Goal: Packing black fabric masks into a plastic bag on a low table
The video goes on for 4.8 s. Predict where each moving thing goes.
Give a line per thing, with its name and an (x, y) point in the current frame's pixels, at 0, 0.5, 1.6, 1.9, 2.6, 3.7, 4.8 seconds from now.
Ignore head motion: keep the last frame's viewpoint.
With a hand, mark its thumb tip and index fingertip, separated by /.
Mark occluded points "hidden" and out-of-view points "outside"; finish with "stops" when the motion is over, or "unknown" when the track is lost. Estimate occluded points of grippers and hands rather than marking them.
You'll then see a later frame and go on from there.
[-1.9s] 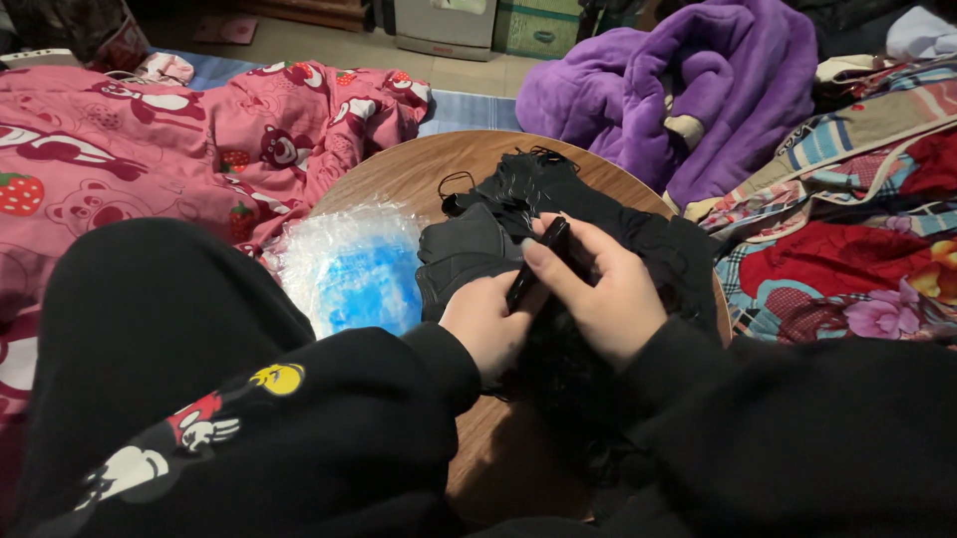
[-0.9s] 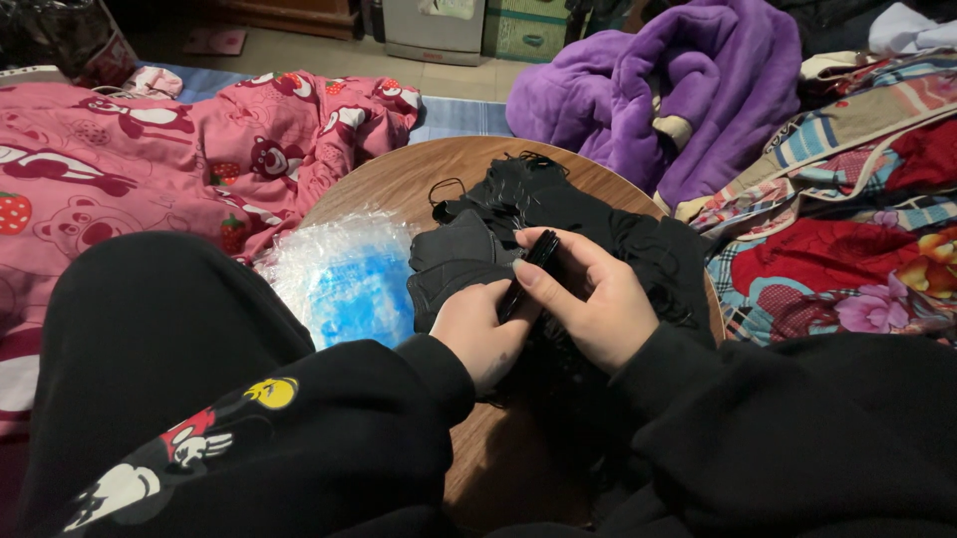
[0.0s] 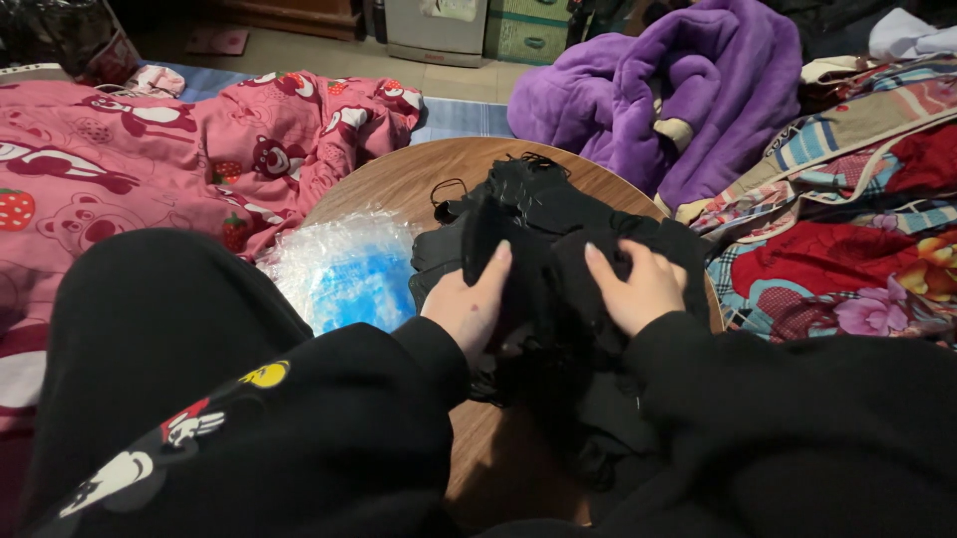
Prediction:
stack of black fabric masks: (496, 257) (496, 262) (495, 268) (486, 271) (488, 260) (513, 283) (519, 284)
black fabric mask: (589, 272) (593, 268) (626, 240) (584, 240) (544, 270) (525, 275) (523, 278)
left hand: (518, 250)/(511, 296) (525, 244)/(518, 290) (518, 248)/(509, 294) (477, 258)/(490, 264) (536, 250)/(509, 280) (555, 271)/(532, 300) (563, 283)/(535, 305)
right hand: (583, 250)/(612, 242) (578, 283)/(623, 242) (662, 224)/(658, 227) (619, 226)/(623, 218) (571, 249)/(580, 222) (559, 257)/(557, 235) (555, 252)/(549, 236)

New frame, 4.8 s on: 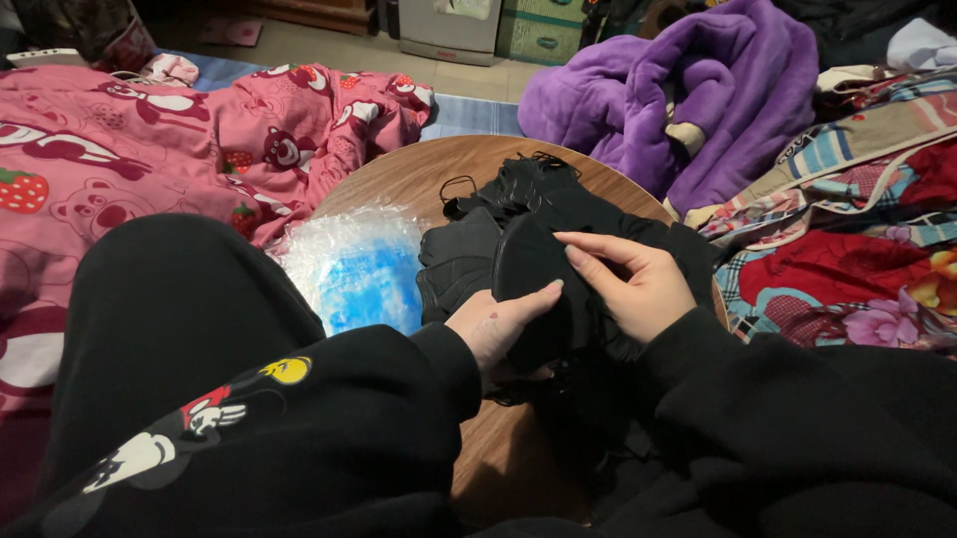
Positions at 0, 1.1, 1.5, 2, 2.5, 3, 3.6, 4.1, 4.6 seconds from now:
stack of black fabric masks: (529, 287) (539, 272) (543, 273) (541, 270) (540, 271) (541, 273) (542, 273) (516, 256) (481, 237)
left hand: (574, 288)/(543, 308) (552, 310)/(542, 318) (548, 319)/(540, 317) (552, 306)/(542, 308) (548, 309)/(539, 306) (550, 310)/(539, 308) (552, 310)/(541, 308) (538, 262)/(528, 289) (506, 220)/(495, 254)
right hand: (566, 256)/(560, 240) (547, 262)/(549, 230) (523, 271)/(541, 229) (522, 276)/(537, 227) (520, 279)/(536, 229) (522, 281)/(535, 229) (519, 283)/(533, 229) (599, 251)/(626, 234) (606, 279)/(635, 264)

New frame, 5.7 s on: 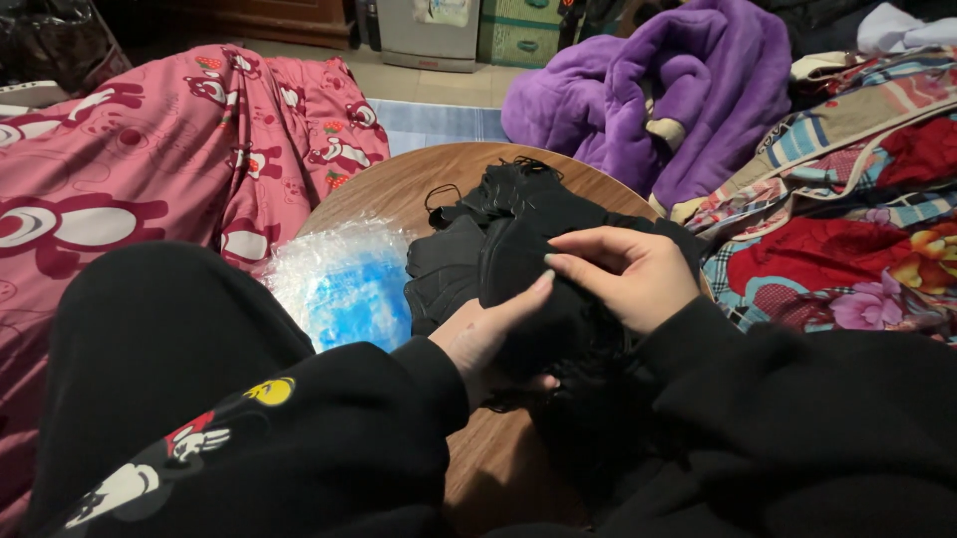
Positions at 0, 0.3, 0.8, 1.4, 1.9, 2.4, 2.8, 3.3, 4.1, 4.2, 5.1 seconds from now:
stack of black fabric masks: (520, 296) (524, 296) (523, 283) (515, 292) (471, 248) (473, 253) (475, 254) (490, 281) (520, 294) stops
black fabric mask: hidden hidden hidden hidden hidden (578, 280) (589, 259) (586, 233) (532, 291) (532, 291) (524, 287)
left hand: (571, 277)/(542, 299) (569, 292)/(544, 303) (551, 323)/(539, 331) (534, 321)/(523, 334) (488, 224)/(477, 263) (498, 220)/(484, 265) (495, 223)/(486, 265) (489, 231)/(502, 267) (544, 274)/(537, 304) (547, 277)/(539, 305) (577, 292)/(555, 318)
right hand: (550, 265)/(554, 242) (552, 263)/(552, 244) (537, 263)/(533, 209) (512, 294)/(501, 243) (570, 263)/(575, 246) (578, 291)/(613, 265) (607, 260)/(630, 253) (641, 200)/(665, 189) (542, 277)/(547, 246) (540, 280)/(546, 249) (545, 270)/(548, 245)

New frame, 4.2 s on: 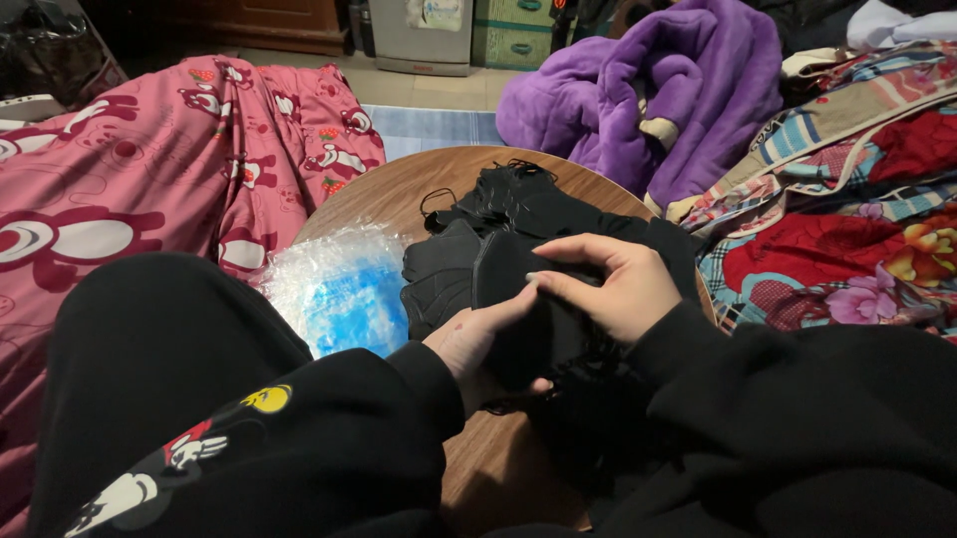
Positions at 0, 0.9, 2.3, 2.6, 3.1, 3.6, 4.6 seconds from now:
stack of black fabric masks: (511, 299) (510, 294) (458, 255) (454, 256) (457, 261) (474, 283) (514, 298)
black fabric mask: hidden hidden (566, 277) (570, 276) (588, 266) (567, 253) (518, 291)
left hand: (537, 281)/(532, 309) (567, 296)/(548, 321) (465, 225)/(465, 270) (465, 216)/(462, 267) (461, 221)/(465, 263) (465, 235)/(468, 274) (551, 304)/(533, 323)
right hand: (531, 284)/(536, 253) (536, 275)/(538, 249) (556, 294)/(587, 263) (564, 305)/(600, 268) (604, 262)/(634, 250) (624, 222)/(628, 205) (547, 279)/(544, 259)

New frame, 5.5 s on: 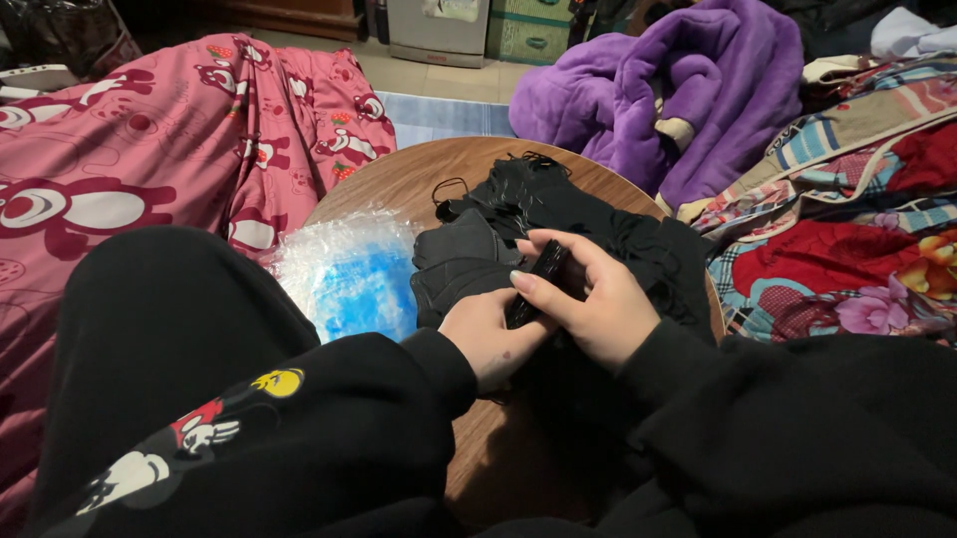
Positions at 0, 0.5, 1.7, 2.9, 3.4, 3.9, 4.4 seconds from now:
right hand: (507, 285)/(524, 238) (521, 275)/(536, 217) stops

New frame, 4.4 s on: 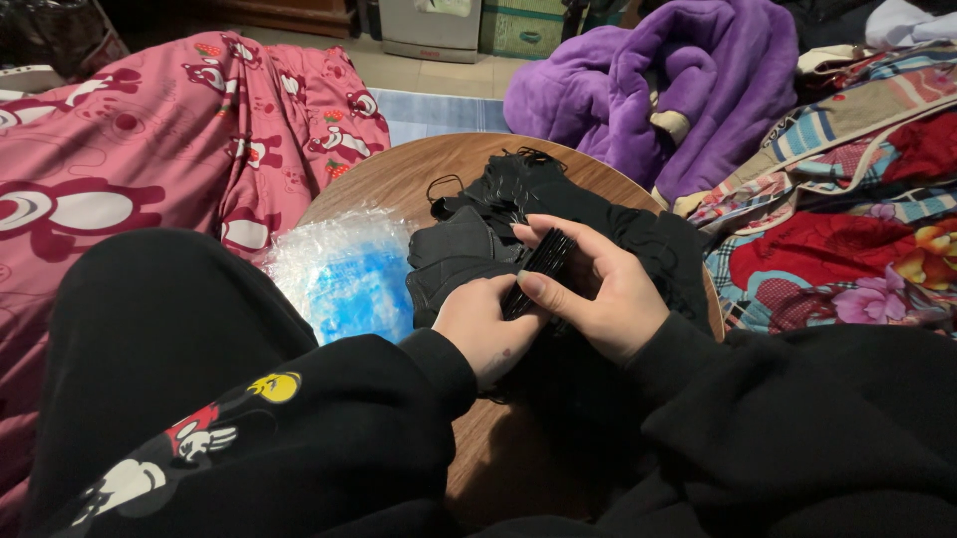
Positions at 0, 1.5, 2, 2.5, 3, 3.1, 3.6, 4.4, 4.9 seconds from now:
stack of black fabric masks: (540, 271) (539, 270) (538, 270) (545, 304) (551, 282) (546, 283) (546, 289) (550, 295) (566, 273)
clear plastic bag with blue print: hidden hidden hidden hidden (358, 301) (358, 301) (360, 303) (470, 217) (478, 211)
left hand: (537, 322)/(527, 314) (534, 322)/(525, 312) (535, 321)/(525, 311) (561, 311)/(543, 341) (290, 259)/(281, 260) (288, 258)/(278, 265) (326, 240)/(304, 266) (412, 197)/(420, 210) (388, 168)/(422, 170)
right hand: (517, 285)/(527, 220) (518, 283)/(528, 219) (517, 285)/(527, 220) (549, 270)/(538, 285) (580, 241)/(564, 251) (576, 244)/(561, 254) (571, 248)/(560, 257) (576, 242)/(534, 253) (583, 220)/(543, 242)

